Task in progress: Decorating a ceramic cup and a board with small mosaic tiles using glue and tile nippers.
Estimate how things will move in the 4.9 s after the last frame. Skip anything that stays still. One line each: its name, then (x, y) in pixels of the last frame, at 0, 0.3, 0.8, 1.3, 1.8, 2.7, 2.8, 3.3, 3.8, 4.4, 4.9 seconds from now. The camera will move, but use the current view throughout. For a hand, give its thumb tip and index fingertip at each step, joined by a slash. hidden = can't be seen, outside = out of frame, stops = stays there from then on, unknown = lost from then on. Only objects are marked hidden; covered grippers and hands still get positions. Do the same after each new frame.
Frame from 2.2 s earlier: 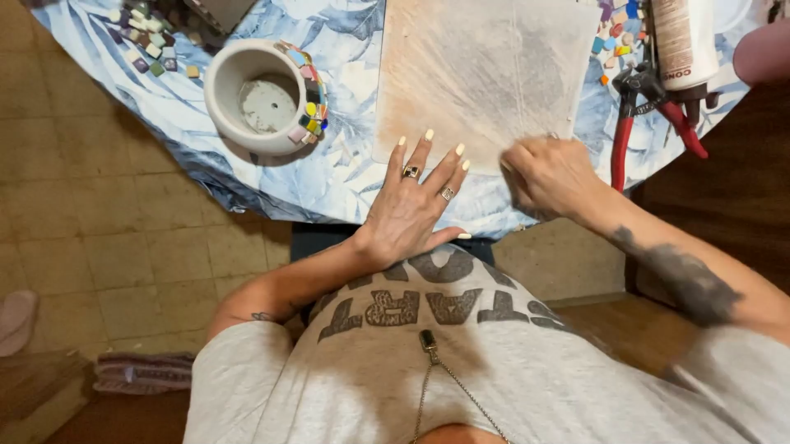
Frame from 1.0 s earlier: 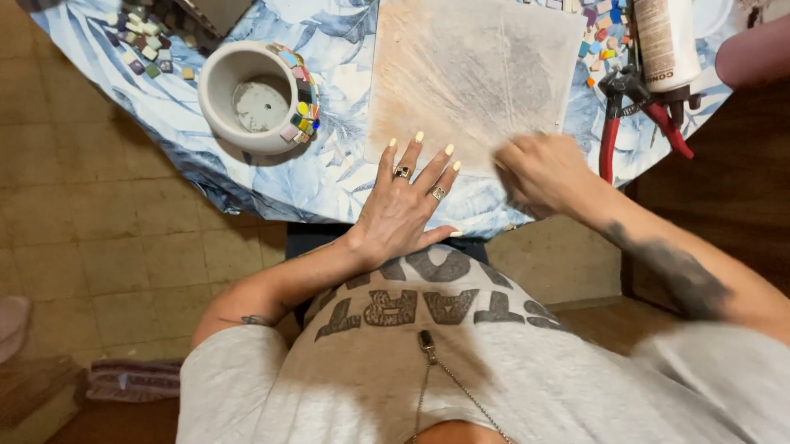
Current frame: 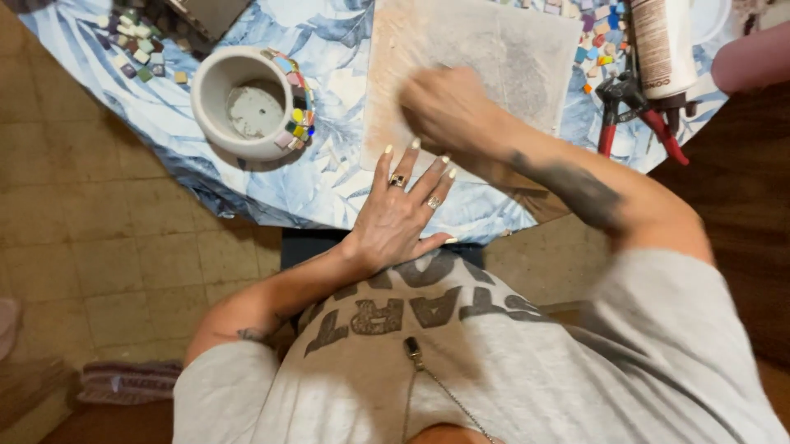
small white mosaic tile with colored dots: hidden hidden (504, 179) (493, 187) (484, 176) (468, 155) (467, 153) (446, 168) hidden hidden hidden
left hand: (449, 235)/(451, 175) (447, 235)/(451, 173) (486, 211)/(494, 165) (479, 203)/(496, 178) (439, 229)/(438, 177) (447, 223)/(442, 171) (454, 203)/(437, 148) (445, 179)/(447, 166) (447, 216)/(449, 169) (444, 233)/(446, 176) (444, 232)/(447, 175)
right hand: (409, 109)/(413, 106) (484, 159)/(489, 150) (512, 181)/(509, 201) (504, 181)/(499, 204) (503, 178)/(514, 178) (511, 145)/(522, 152) (477, 143)/(465, 153) (454, 164)/(441, 169) (476, 172)/(485, 174) (424, 89)/(447, 110) (404, 71)/(422, 89)

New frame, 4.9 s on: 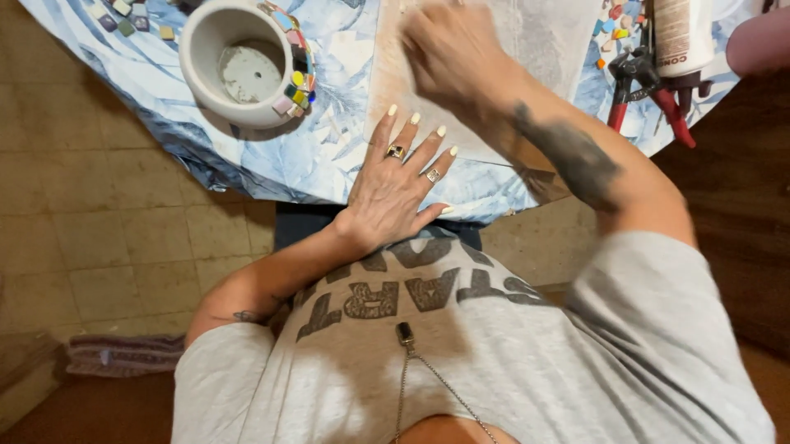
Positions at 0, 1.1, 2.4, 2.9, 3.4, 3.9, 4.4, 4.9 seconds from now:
left hand: (448, 209)/(453, 149) (449, 202)/(457, 150) (459, 208)/(466, 147) (453, 206)/(463, 141) (451, 205)/(462, 145) (467, 170)/(482, 130) (474, 168)/(486, 149) (438, 201)/(446, 147)
right hand: (412, 33)/(431, 54) (562, 167)/(574, 168) (468, 111)/(479, 122) (520, 148)/(515, 155) (470, 115)/(491, 129) (489, 150)/(481, 163) (483, 153)/(481, 169) (433, 104)/(447, 109)

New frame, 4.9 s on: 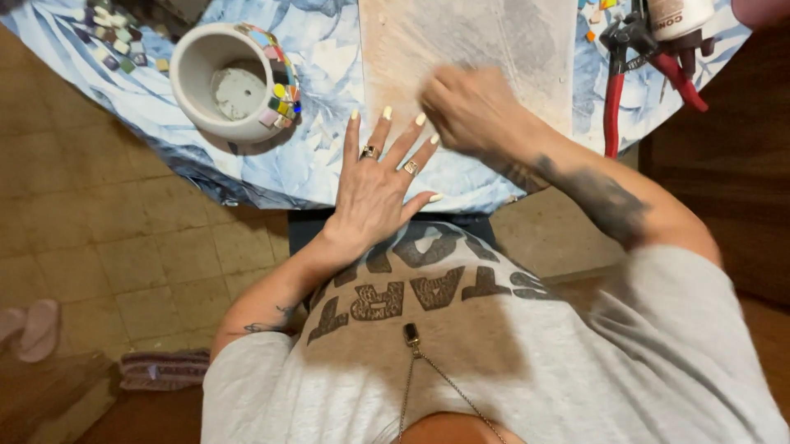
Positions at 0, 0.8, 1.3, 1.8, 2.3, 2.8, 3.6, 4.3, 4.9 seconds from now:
small white mosaic tile with colored dots: (453, 136) (435, 123) (440, 125) (440, 127) hidden hidden hidden hidden (426, 136)
left hand: (435, 195)/(435, 140) (437, 141)/(442, 109) (435, 136)/(442, 112) (439, 139)/(441, 111) (429, 139)/(447, 124) (432, 204)/(435, 150) (429, 205)/(432, 146) (427, 206)/(432, 143) (424, 158)/(430, 114)
right hand: (420, 100)/(435, 103) (444, 118)/(431, 137) (463, 118)/(443, 152) (467, 114)/(439, 133) (435, 136)/(444, 161) (481, 139)/(491, 133) (439, 131)/(450, 120) (439, 137)/(453, 130) (427, 136)/(430, 155)

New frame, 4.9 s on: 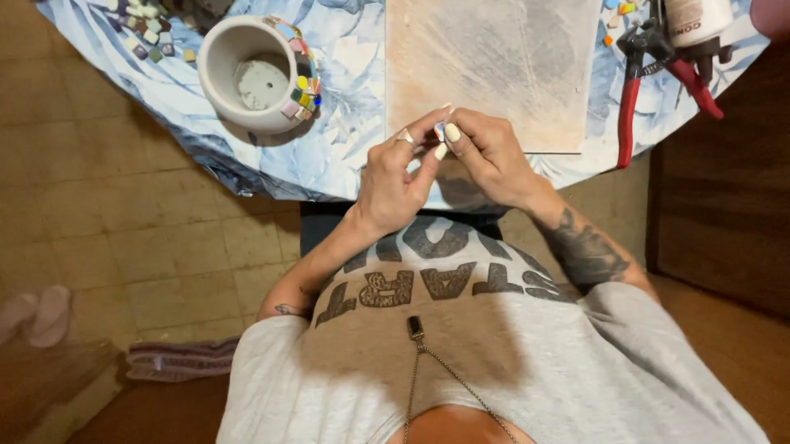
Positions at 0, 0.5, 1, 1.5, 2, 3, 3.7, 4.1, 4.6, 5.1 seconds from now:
left hand: (438, 152)/(445, 108) (439, 160)/(440, 108) (431, 207)/(428, 153) (441, 191)/(433, 145) (444, 155)/(450, 112) (429, 206)/(425, 155) (436, 170)/(432, 122) (434, 150)/(449, 117) (428, 169)/(427, 139) (431, 184)/(427, 146)
right hand: (442, 129)/(444, 149) (445, 130)/(447, 148) (395, 88)/(415, 100) (552, 115)/(540, 104) (454, 127)/(447, 145) (453, 150)/(471, 145) (476, 134)/(471, 128) (454, 134)/(459, 146) (441, 127)/(454, 124) (554, 141)/(562, 132)

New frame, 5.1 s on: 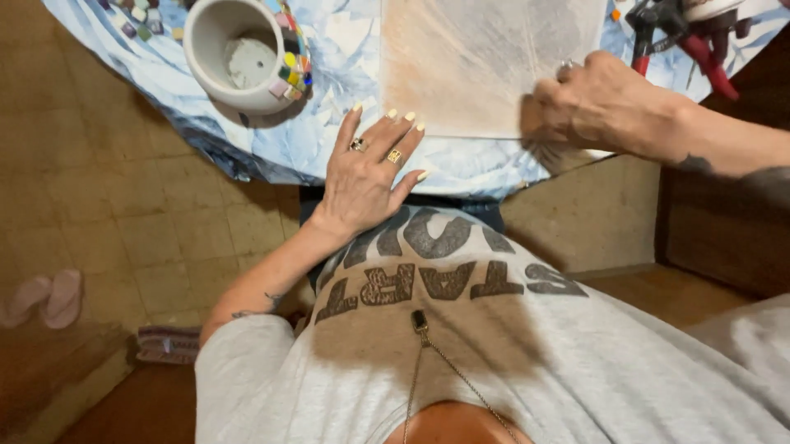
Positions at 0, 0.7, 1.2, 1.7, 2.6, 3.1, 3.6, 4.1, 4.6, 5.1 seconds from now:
small white mosaic tile with colored dots: hidden (437, 109) (438, 113) (483, 132) (479, 95) (492, 125) (518, 133) (498, 109) stops
white glue bottle with brown nozzle: (713, 10) (713, 10) (713, 10) (713, 10) (713, 10) (713, 10) (713, 10) (731, 14) (761, 21) (734, 34)
left hand: (428, 170)/(423, 130) (426, 121)/(434, 96) (426, 125)/(434, 101) (475, 140)/(479, 128) (466, 123)/(479, 84) (473, 125)/(475, 114) (509, 140)/(509, 132) (490, 113)/(487, 108) (493, 113)/(476, 117) (490, 113)/(476, 117)
right hand: (557, 125)/(565, 115) (447, 95)/(458, 122) (460, 101)/(466, 132) (504, 142)/(502, 135) (489, 92)/(493, 113) (505, 119)/(501, 118) (557, 126)/(563, 99) unknown

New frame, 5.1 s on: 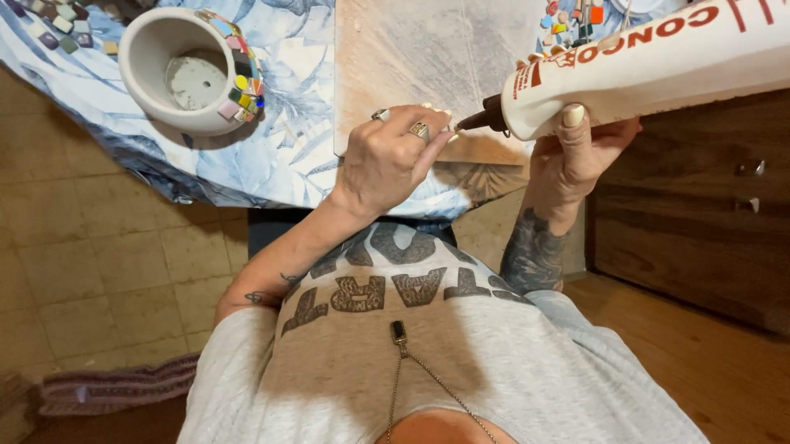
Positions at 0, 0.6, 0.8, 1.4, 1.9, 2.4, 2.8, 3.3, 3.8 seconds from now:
small white mosaic tile with colored dots: (453, 127) (453, 128) (453, 128) (454, 127) (457, 128) (472, 141) (466, 125) (447, 114) (454, 129)
white glue bottle with brown nozzle: (648, 72) (643, 72) (644, 73) (648, 77) (653, 85) (640, 42) (632, 15) stops
left hand: (449, 133)/(435, 136) (452, 135)/(439, 136) (451, 136)/(440, 134) (451, 139)/(442, 134) (453, 134)/(415, 164) (465, 147)/(458, 148) (467, 125)/(464, 130) (449, 120)/(448, 120) (450, 127)/(449, 133)
right hand: (572, 111)/(630, 84) (564, 107)/(632, 85) (564, 106)/(632, 86) (564, 111)/(636, 94) (577, 121)/(639, 101) (676, 29)/(684, 45) (574, 84)/(567, 55) (483, 143)/(472, 129) (474, 152)/(457, 135)

